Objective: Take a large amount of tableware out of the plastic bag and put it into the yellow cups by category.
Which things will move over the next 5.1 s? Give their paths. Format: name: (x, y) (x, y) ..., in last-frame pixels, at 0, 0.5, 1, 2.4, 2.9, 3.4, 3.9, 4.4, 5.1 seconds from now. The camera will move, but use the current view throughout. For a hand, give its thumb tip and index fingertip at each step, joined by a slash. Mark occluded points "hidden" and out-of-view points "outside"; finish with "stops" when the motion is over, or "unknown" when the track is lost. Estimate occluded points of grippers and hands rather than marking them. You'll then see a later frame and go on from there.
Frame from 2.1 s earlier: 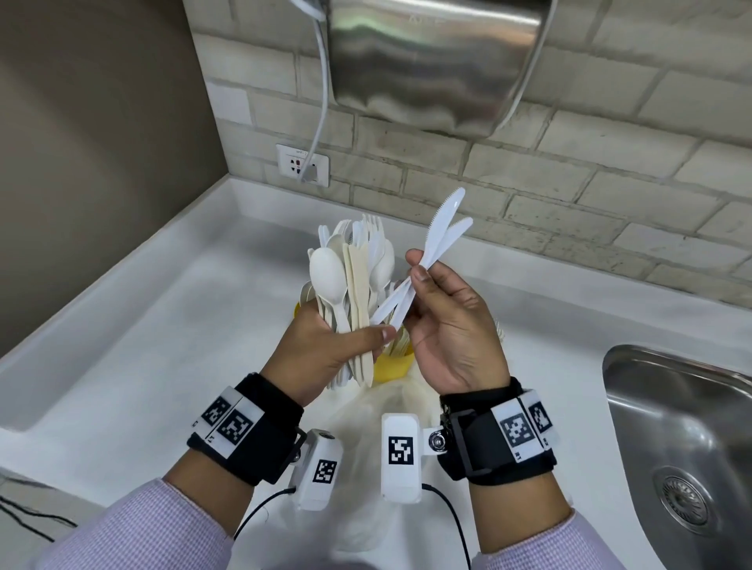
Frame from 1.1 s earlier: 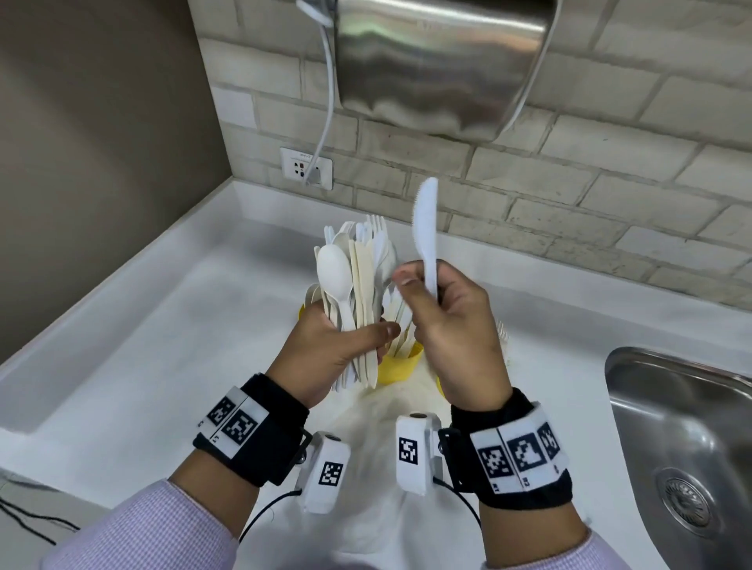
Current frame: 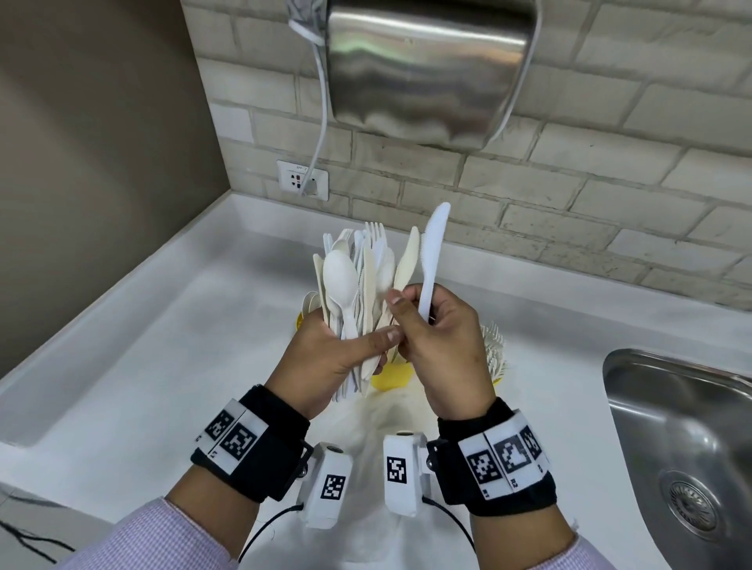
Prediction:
bundle of mixed plastic cutlery: (355, 308) (365, 312) (374, 314) (438, 318) (444, 313) (452, 313) (455, 320) (447, 318) (453, 320)
bunch of plastic knives: (429, 276) (456, 292) (502, 282) (554, 278) (538, 290) (597, 266) (532, 278) (526, 268) (566, 287)
left hand: (395, 329)/(397, 307) (408, 334)/(405, 323) (412, 325)/(407, 330) (485, 337)/(463, 347) (487, 335)/(477, 336) (489, 328)/(477, 345) (484, 333)/(495, 336) (481, 334)/(475, 343) (498, 329)/(491, 342)
right hand: (394, 294)/(399, 309) (430, 285)/(420, 295) (488, 274)/(475, 276) (503, 295)/(507, 299) (499, 285)/(499, 302) (560, 265)/(559, 269) (485, 302)/(490, 304) (482, 294)/(491, 299) (523, 282)/(518, 295)

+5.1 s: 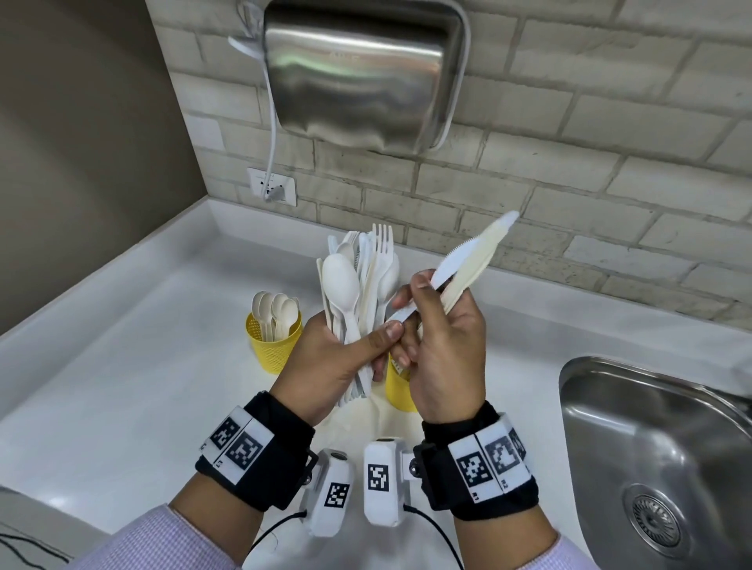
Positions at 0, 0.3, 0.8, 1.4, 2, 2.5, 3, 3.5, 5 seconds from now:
bundle of mixed plastic cutlery: (356, 313) (358, 313) (365, 319) (370, 322) (369, 323) (373, 321) (378, 323) (355, 306) (365, 295)
bunch of plastic knives: (458, 282) (476, 282) (446, 252) (450, 249) (495, 235) (467, 255) (495, 254) (527, 281) (512, 271)
left hand: (395, 321)/(395, 335) (394, 322)/(386, 341) (405, 335)/(400, 333) (409, 344)/(402, 347) (411, 344)/(409, 332) (412, 342)/(398, 338) (415, 347)/(397, 356) (396, 323)/(381, 327) (396, 310)/(380, 321)
right hand: (419, 277)/(415, 289) (457, 264)/(421, 288) (408, 274)/(408, 257) (403, 279)/(410, 278) (451, 243)/(457, 253) (406, 286)/(430, 287) (470, 250)/(460, 268) (494, 259)/(489, 280) (475, 265)/(473, 299)

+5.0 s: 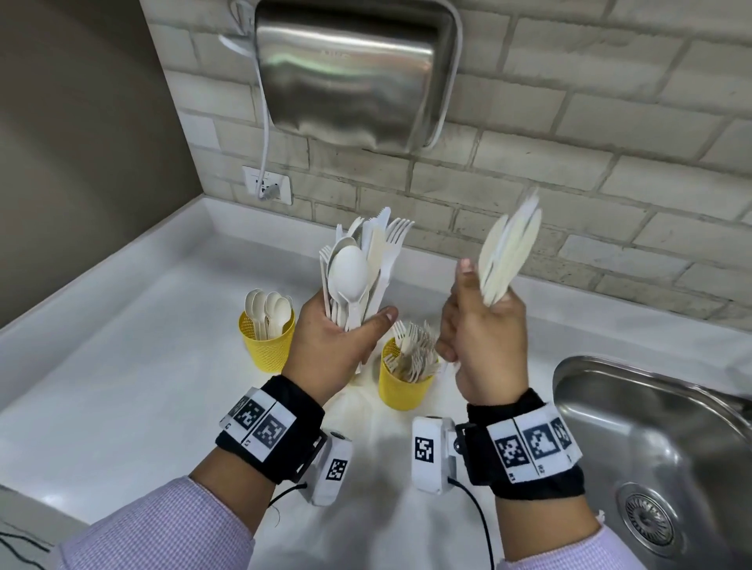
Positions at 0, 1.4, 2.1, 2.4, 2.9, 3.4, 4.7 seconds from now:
bundle of mixed plastic cutlery: (354, 294) (369, 318) (364, 312) (363, 312) (368, 315) (373, 314) (360, 310)
bunch of plastic knives: (499, 270) (440, 231) (547, 266) (542, 272) (470, 247) (478, 242) (461, 249)
left hand: (385, 309)/(369, 320) (395, 339)/(378, 333) (389, 332)/(370, 341) (390, 332)/(374, 345) (390, 346)/(374, 361) (391, 352)/(385, 357) (384, 348)/(387, 340)
right hand: (463, 264)/(461, 298) (401, 256)/(398, 264) (547, 228)/(523, 233) (547, 238)/(530, 237) (426, 256)/(424, 264) (435, 258)/(433, 265) (415, 281)/(418, 271)

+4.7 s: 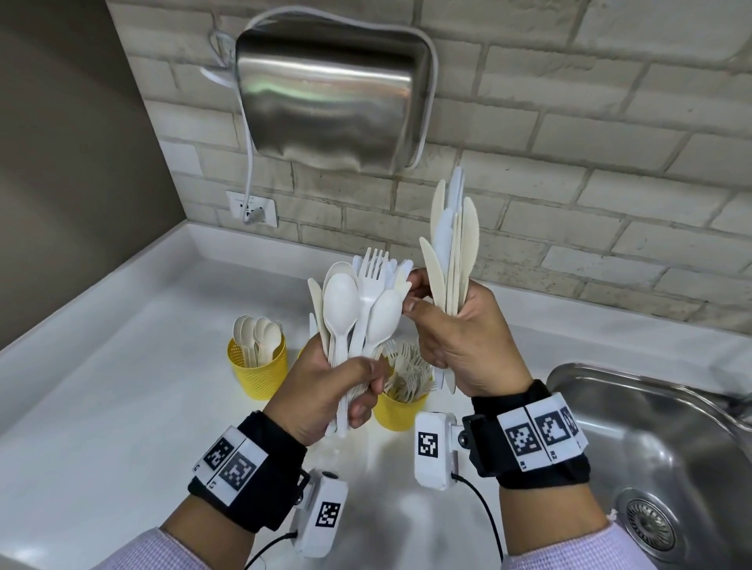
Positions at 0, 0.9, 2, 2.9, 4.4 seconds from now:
bundle of mixed plastic cutlery: (354, 335) (357, 341) (340, 320) (342, 321) (333, 339)
bunch of plastic knives: (450, 268) (455, 267) (475, 271) (441, 277) (421, 285)
left hand: (379, 372)/(382, 363) (375, 376)/(378, 373) (347, 335)/(333, 307) (349, 336)/(326, 305) (367, 342)/(381, 329)
right hand: (407, 302)/(409, 292) (416, 271)/(424, 291) (420, 252)/(421, 304) (385, 282)/(390, 297) (374, 284)/(382, 294)

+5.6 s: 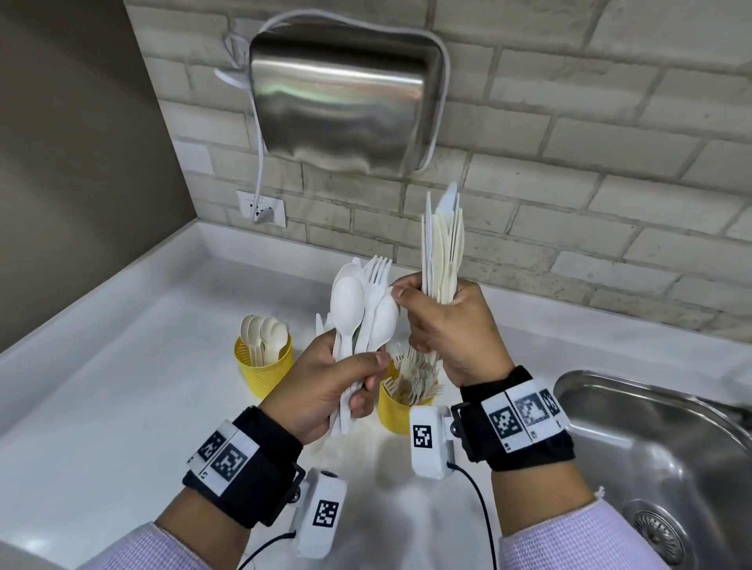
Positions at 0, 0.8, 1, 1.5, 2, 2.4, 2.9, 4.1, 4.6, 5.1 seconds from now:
bundle of mixed plastic cutlery: (355, 338) (362, 342) (362, 341) (370, 338) (371, 321) (370, 322) (376, 325) (366, 323) (372, 323) (362, 332)
bunch of plastic knives: (441, 270) (435, 276) (431, 281) (457, 286) (522, 299) (501, 265) (487, 259) (560, 305) (474, 250) (397, 260)
left hand: (387, 359)/(374, 368) (388, 365)/(380, 364) (388, 365)/(381, 364) (396, 358)/(387, 352) (365, 347)/(359, 320) (358, 342)/(348, 314) (357, 350)/(354, 319) (356, 344)/(347, 314) (352, 354)/(352, 316) (342, 365)/(348, 314)
right hand: (400, 291)/(400, 296) (404, 288)/(422, 314) (404, 290)/(412, 319) (419, 285)/(412, 296) (502, 267)/(493, 283) (449, 263)/(450, 292) (438, 271)/(448, 302) (543, 276)/(538, 270) (423, 257)/(426, 271) (375, 286)/(400, 311)

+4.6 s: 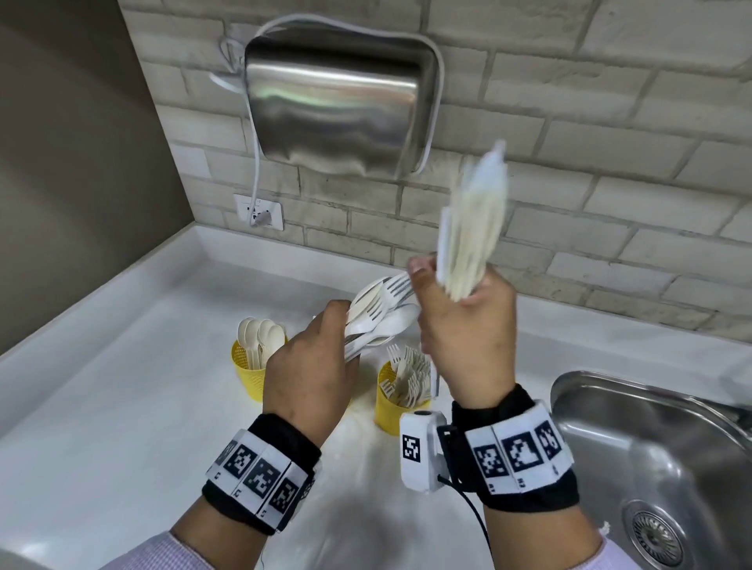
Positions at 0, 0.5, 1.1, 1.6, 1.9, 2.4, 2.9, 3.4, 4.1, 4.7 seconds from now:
bundle of mixed plastic cutlery: (368, 326) (358, 334) (356, 333) (354, 329) (353, 331) (331, 325) (336, 344) (337, 339) (344, 337) (373, 344)
bunch of plastic knives: (468, 253) (392, 262) (414, 260) (415, 257) (481, 259) (506, 314) (435, 293) (429, 283) (404, 289) (475, 283)
left hand: (348, 357)/(348, 319) (338, 367)/(345, 317) (341, 361)/(340, 323) (334, 358)/(332, 328) (336, 356)/(330, 332) (358, 330)/(346, 357) (371, 328)/(377, 350) (370, 331)/(358, 355) (358, 374)/(363, 358) (383, 356)/(369, 349)
right hand: (417, 260)/(421, 273) (370, 289)/(395, 313) (386, 279)/(393, 304) (385, 280)/(396, 305) (433, 261)/(427, 274) (494, 275)/(487, 283) (384, 297)/(397, 306) (385, 300)/(390, 306) (373, 315)/(376, 321) (418, 297)/(408, 285)

